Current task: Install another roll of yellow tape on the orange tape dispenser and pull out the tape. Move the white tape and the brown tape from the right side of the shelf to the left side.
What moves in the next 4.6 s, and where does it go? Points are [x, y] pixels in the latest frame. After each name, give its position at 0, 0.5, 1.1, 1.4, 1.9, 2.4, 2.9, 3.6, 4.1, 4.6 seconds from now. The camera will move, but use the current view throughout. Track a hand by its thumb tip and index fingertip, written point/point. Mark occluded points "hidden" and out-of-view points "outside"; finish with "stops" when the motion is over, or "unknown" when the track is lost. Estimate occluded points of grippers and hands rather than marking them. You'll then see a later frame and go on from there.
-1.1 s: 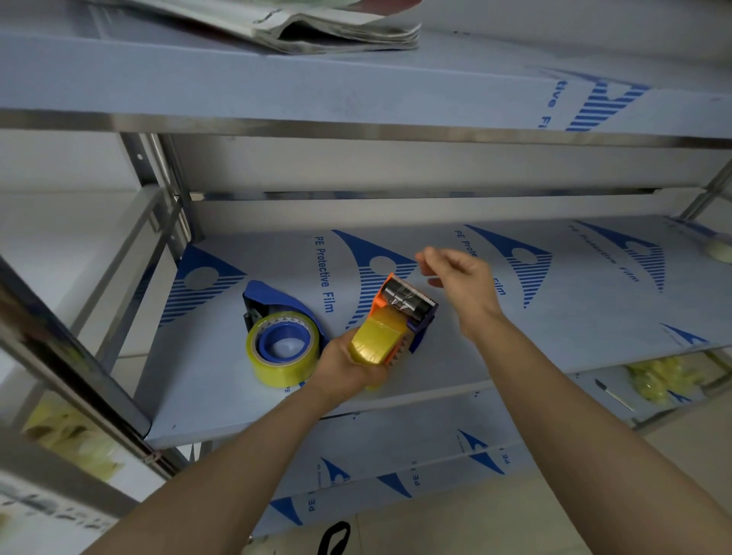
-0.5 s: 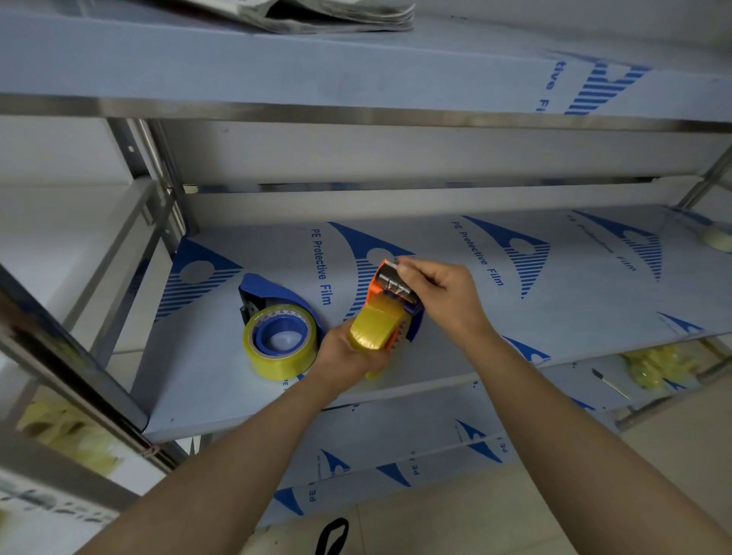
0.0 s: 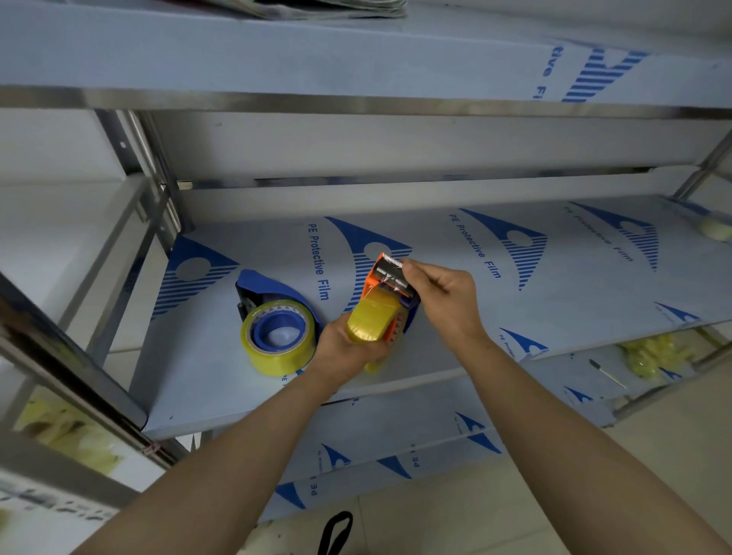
orange tape dispenser with yellow tape: [381, 308] [382, 308] [374, 301] [365, 283] [364, 266] [360, 290] [345, 293] [346, 299] [358, 295] [342, 299]
blue tape dispenser with yellow tape: [278, 326] [278, 326] [278, 326] [278, 326] [278, 326] [270, 313] [265, 310] [257, 302] [256, 310] [256, 310]
left hand: [390, 347]/[381, 322] [390, 346]/[381, 323] [389, 331]/[372, 311] [365, 283]/[380, 280] [331, 232]/[338, 273] [325, 354]/[293, 319] [339, 322]/[297, 286] [299, 321]/[281, 282] [365, 302]/[346, 264] [538, 302]/[530, 280]
right hand: [408, 265]/[403, 260] [391, 250]/[388, 255] [402, 252]/[389, 243] [379, 296]/[380, 302] [376, 278]/[374, 283] [370, 291]/[384, 303] [351, 291]/[349, 262] [351, 304]/[371, 264] [389, 284]/[407, 264] [586, 303]/[599, 309]

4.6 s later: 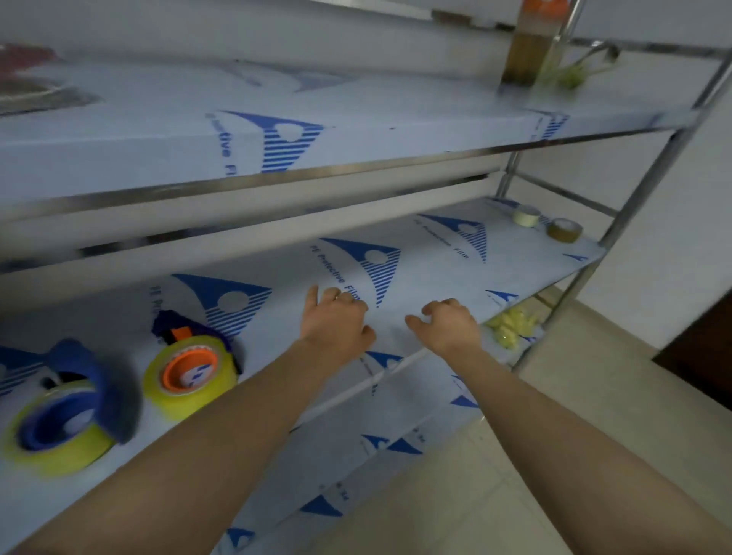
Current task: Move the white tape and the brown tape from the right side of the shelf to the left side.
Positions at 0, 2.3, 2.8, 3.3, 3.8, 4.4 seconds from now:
white tape roll: [526, 215] [515, 217] [433, 243] [323, 314] [240, 288] [236, 300]
brown tape roll: [564, 230] [588, 205] [521, 217] [423, 275] [322, 259] [298, 279]
left hand: [368, 325]/[363, 304] [530, 219]/[520, 216] [468, 247]/[455, 229] [362, 323]/[347, 300] [259, 280]/[237, 282] [235, 337]/[244, 292]
right hand: [410, 314]/[427, 314] [569, 223]/[558, 223] [488, 237]/[482, 239] [389, 288]/[374, 283] [304, 299]/[289, 268] [290, 324]/[284, 279]

